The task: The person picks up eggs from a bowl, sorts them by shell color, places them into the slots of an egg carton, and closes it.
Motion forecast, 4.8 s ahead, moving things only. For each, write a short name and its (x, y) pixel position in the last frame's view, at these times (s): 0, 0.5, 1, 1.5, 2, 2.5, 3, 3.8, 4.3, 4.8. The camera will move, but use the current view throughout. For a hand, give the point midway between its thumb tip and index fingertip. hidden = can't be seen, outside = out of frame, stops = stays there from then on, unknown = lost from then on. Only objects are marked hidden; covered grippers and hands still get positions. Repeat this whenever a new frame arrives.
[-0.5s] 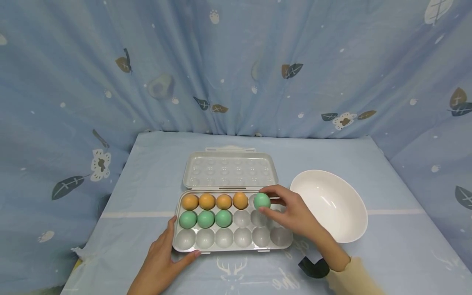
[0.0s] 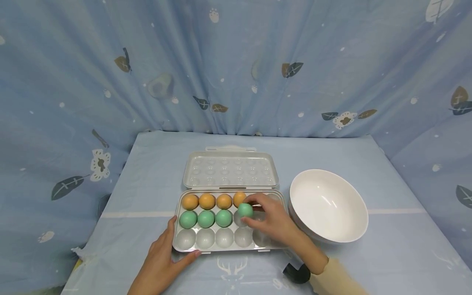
white plastic egg carton lid: (231, 170) (231, 170) (231, 170) (231, 170) (231, 170) (231, 170) (231, 165) (233, 160) (234, 175) (233, 204)
right hand: (241, 213) (238, 218) (245, 203) (256, 164) (261, 153) (263, 155) (265, 147) (280, 149) (292, 175) (282, 213)

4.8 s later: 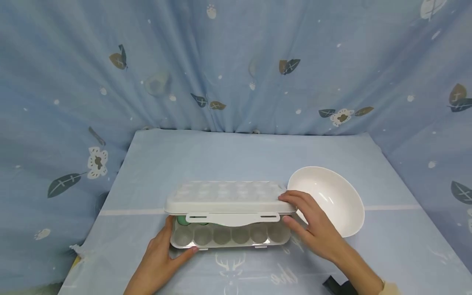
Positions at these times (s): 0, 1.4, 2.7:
white plastic egg carton lid: (230, 201) (231, 217) (230, 214)
left hand: (183, 227) (206, 231) (217, 231)
right hand: (279, 209) (244, 234) (242, 230)

